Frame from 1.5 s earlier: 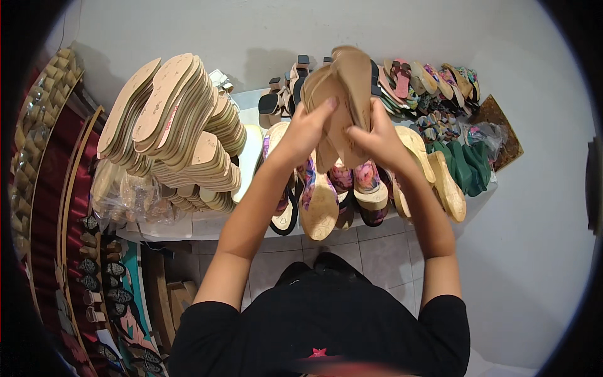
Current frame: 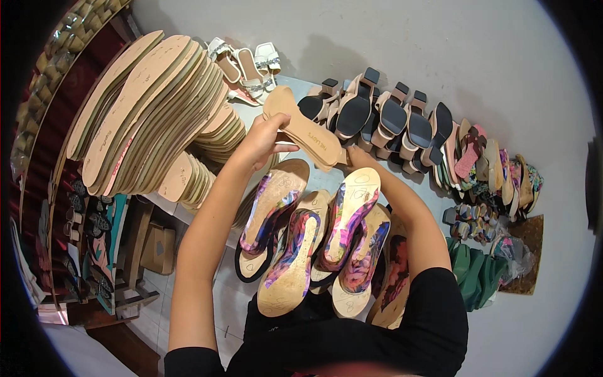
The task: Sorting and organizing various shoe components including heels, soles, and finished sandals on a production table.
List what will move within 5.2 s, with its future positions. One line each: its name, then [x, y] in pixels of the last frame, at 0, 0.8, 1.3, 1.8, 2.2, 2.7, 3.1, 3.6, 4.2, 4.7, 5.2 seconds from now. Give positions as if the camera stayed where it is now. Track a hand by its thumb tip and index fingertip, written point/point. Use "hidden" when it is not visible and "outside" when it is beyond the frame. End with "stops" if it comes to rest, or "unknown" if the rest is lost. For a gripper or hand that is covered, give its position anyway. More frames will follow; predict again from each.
stack of tan insoles: [303, 130] [332, 116] [340, 153] hidden hidden hidden hidden hidden hidden hidden hidden
nested pair of white sandals: [224, 62] [224, 62] [224, 62] [224, 62] [224, 62] [224, 62] [224, 62] [224, 62] [224, 62] [223, 58] [260, 70]
left hand: [291, 116]/[293, 118] [316, 114]/[313, 101] [323, 135]/[326, 125] [292, 184]/[307, 175] [153, 272]/[152, 279] [113, 222]/[107, 224] [83, 168]/[79, 169] [86, 100]/[85, 99] [140, 122]/[160, 93] [146, 111]/[170, 88] [151, 114]/[170, 104]
right hand: [348, 166]/[349, 147] [350, 145]/[349, 114] [359, 163]/[362, 153] [371, 169]/[370, 161] [381, 169]/[390, 158] [125, 228]/[132, 214] [106, 146]/[109, 130] [134, 109]/[145, 89] [158, 98]/[174, 89] [203, 66]/[226, 54] [252, 76]/[285, 65]

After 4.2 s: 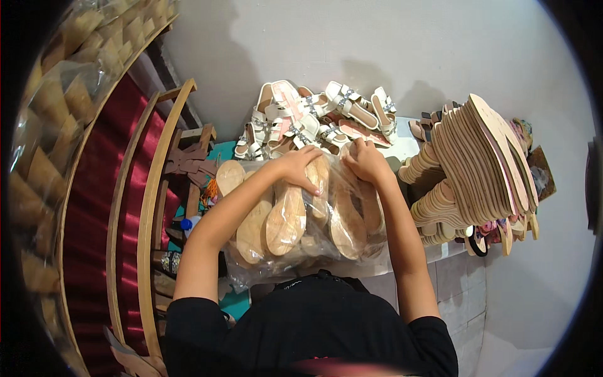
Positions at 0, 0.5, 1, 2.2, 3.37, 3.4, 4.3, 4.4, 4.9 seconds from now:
nested pair of white sandals: [351, 106] [348, 104] [353, 113] [344, 86] [282, 101] [281, 101] [290, 102] [293, 100] [298, 98]
left hand: [315, 193]/[321, 150] [340, 174]/[334, 142] [368, 176]/[365, 160] [316, 97]/[311, 95] [261, 101]/[279, 98] [263, 101]/[279, 99] [243, 97]/[265, 90] [247, 95]/[269, 89] [288, 87]/[286, 88]
right hand: [347, 155]/[360, 142] [354, 114]/[366, 100] [367, 120]/[389, 106] [350, 93]/[356, 81] [293, 110]/[295, 90] [292, 109]/[295, 90] [333, 101]/[330, 93] [335, 98]/[332, 91] [351, 92]/[350, 85]

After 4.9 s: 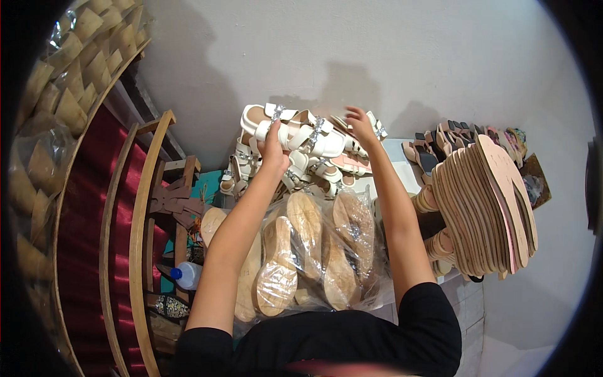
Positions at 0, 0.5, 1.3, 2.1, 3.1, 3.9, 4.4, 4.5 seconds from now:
nested pair of white sandals: [293, 132] [314, 138] [297, 133] [271, 111] hidden [313, 120] stops
nested pair of white sandals: [373, 129] [369, 126] [349, 119] [334, 84] [285, 112] [410, 147] [402, 155] [421, 157]
left hand: [281, 122]/[279, 122] [290, 138]/[292, 138] [269, 133]/[273, 133] [240, 118]/[255, 112] [253, 124]/[267, 122] [315, 141]/[315, 141] [327, 161]/[328, 155] [333, 159]/[333, 154]
right hand: [351, 123]/[350, 113] [376, 136]/[381, 140] [348, 146]/[362, 122] [356, 114]/[362, 103] [317, 124]/[319, 119] [417, 162]/[412, 171] [412, 175]/[407, 185] [418, 179]/[415, 189]

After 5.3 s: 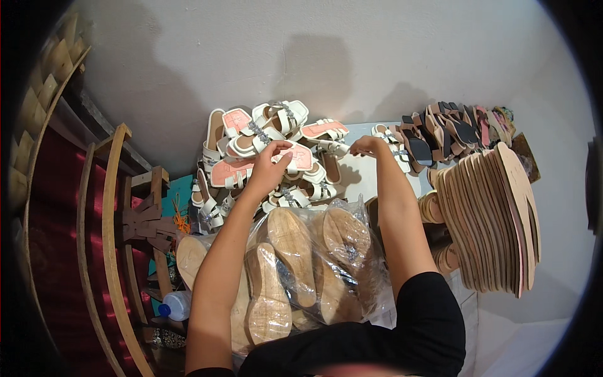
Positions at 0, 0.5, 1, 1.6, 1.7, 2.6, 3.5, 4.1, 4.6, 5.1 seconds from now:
white sandal with chain trim: [337, 148] [316, 128] [249, 128] [247, 128] [245, 128] [250, 131] [383, 135] [363, 146] [365, 147] [360, 150]
white sandal with chain trim: [325, 130] [312, 132] [303, 134] [328, 104] [319, 115] [271, 125] [378, 125] [361, 140] [363, 140] [357, 144]
left hand: [291, 156]/[291, 149] [279, 134]/[278, 132] [209, 141]/[222, 136] [211, 136]/[223, 133] [207, 138]/[221, 135] [212, 141]/[225, 138] [282, 134]/[292, 136] [284, 156]/[287, 152] stops
right hand: [351, 154]/[353, 154] [337, 132]/[340, 136] [321, 140]/[321, 125] [333, 91]/[333, 86] [321, 98]/[317, 89] [299, 122]/[310, 88] [393, 126]/[393, 129] [379, 166]/[379, 172] [382, 168]/[382, 171] [384, 149]/[389, 152]

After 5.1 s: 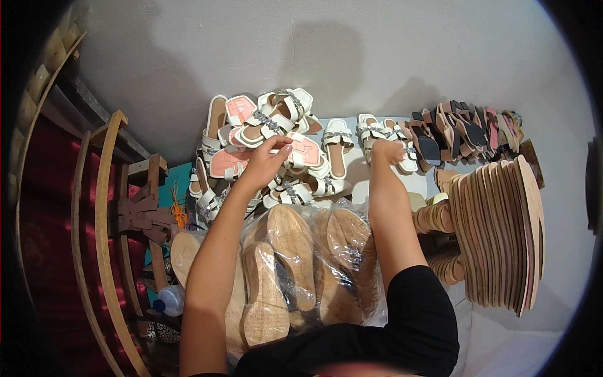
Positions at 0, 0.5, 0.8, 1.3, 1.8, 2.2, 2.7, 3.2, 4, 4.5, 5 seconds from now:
white sandal with chain trim: [337, 147] [333, 144] [350, 125] [268, 113] [217, 114] [210, 112] [194, 114] [235, 123] [295, 92] [403, 126] [404, 133]
white sandal with chain trim: [300, 150] [300, 150] [300, 150] [300, 150] [278, 153] [266, 159] [297, 87] [280, 111] [322, 92] [409, 134] [411, 140]
left hand: [290, 147]/[290, 145] [257, 141]/[256, 136] [258, 137]/[253, 132] [224, 110]/[230, 108] [178, 130]/[179, 135] [172, 132]/[168, 138] [161, 141]/[158, 143] [199, 127]/[203, 120] [243, 114]/[240, 110] [300, 150]/[300, 138] [287, 162]/[288, 150]
right hand: [390, 146]/[395, 149] [331, 162]/[339, 167] [354, 130]/[359, 132] [309, 88]/[310, 91] [301, 169]/[305, 136] [299, 182]/[300, 146] [352, 91]/[352, 93] [321, 82]/[317, 89] [356, 91]/[354, 93] [420, 150]/[425, 153] [420, 157]/[415, 168]

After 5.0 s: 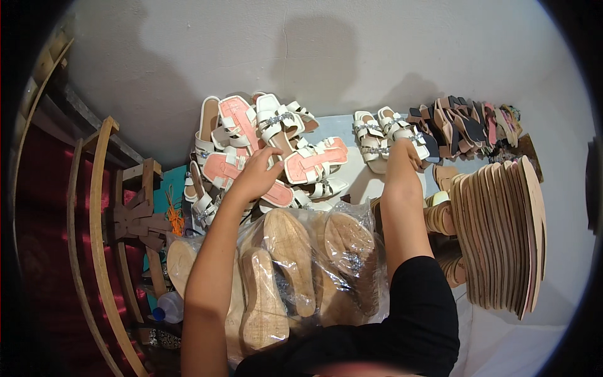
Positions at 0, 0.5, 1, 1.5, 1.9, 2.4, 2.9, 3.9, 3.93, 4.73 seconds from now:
white sandal with chain trim: [240, 175] [242, 184] [248, 175] [236, 167] [201, 144] [198, 147] [242, 117] [239, 113] [240, 112] [223, 126]
white sandal with chain trim: [316, 160] [300, 164] [311, 145] [243, 118] [257, 107] [261, 99] [336, 58] [315, 64] [306, 66] [253, 113]
left hand: [280, 165]/[280, 152] [225, 173]/[220, 158] [233, 178]/[213, 163] [213, 145]/[214, 146] [162, 146]/[164, 142] [143, 177]/[155, 152] [182, 127]/[202, 109] [184, 127]/[201, 107] [186, 127]/[203, 107] [169, 131]/[193, 108]
right hand: [416, 153]/[411, 165] [325, 174]/[307, 140] [324, 161]/[322, 138] [267, 131]/[275, 123] [272, 102]/[275, 80] [256, 108]/[256, 114] [319, 70]/[323, 61] [296, 61]/[336, 55] [289, 66]/[330, 57] [301, 82]/[308, 77]

